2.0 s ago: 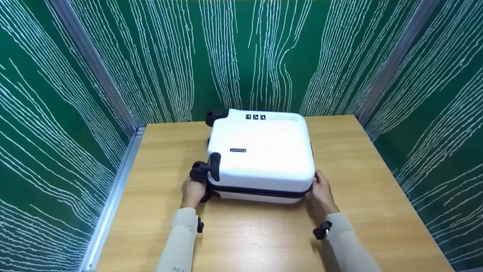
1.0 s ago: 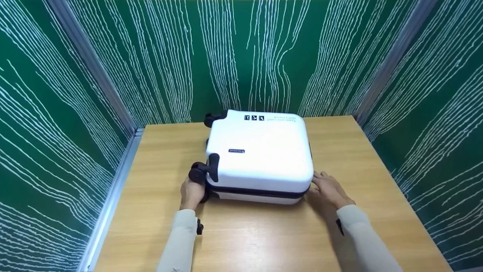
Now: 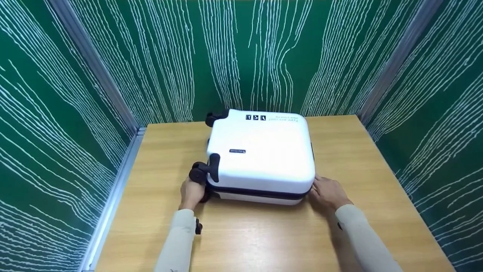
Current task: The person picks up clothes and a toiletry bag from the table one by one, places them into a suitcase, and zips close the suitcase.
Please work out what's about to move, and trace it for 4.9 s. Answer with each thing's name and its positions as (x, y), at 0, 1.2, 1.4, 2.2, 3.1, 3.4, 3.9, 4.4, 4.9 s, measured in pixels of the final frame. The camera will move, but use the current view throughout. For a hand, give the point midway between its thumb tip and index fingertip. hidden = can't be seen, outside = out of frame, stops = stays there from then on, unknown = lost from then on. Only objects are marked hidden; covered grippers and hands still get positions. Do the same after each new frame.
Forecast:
left hand: (212, 178) (219, 196) (221, 195) (229, 194) (269, 204) (267, 204) (267, 204) (266, 203) (255, 203)
right hand: (316, 180) (318, 182) (318, 184) (313, 186) (297, 193) (294, 193) (287, 192) (298, 186) (291, 191)

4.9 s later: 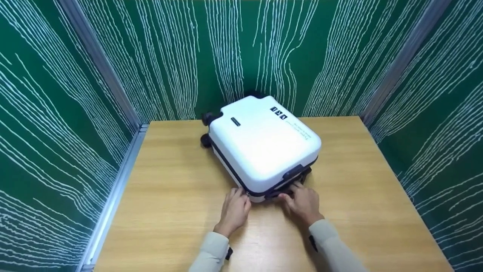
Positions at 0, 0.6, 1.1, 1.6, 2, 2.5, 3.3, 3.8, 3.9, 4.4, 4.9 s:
left hand: (256, 202) (246, 198) (252, 201) (268, 197) (265, 197) (265, 199) (265, 199) (257, 198) (254, 196) (242, 187) (232, 179)
right hand: (293, 191) (281, 199) (279, 200) (277, 201) (278, 196) (324, 181) (326, 175) (322, 185) (318, 188) (306, 199) (288, 204)

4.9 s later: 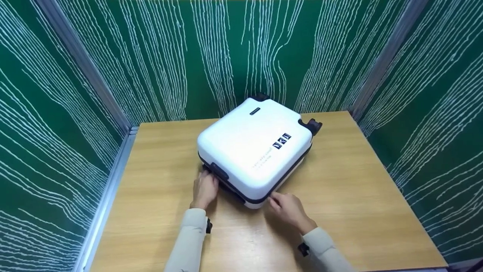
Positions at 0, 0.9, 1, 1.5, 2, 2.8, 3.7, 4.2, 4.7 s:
left hand: (225, 178) (232, 185) (233, 187) (235, 193) (234, 194) (234, 193) (220, 187) (220, 189) (223, 192)
right hand: (282, 200) (263, 177) (262, 176) (250, 172) (258, 164) (303, 136) (300, 152) stops

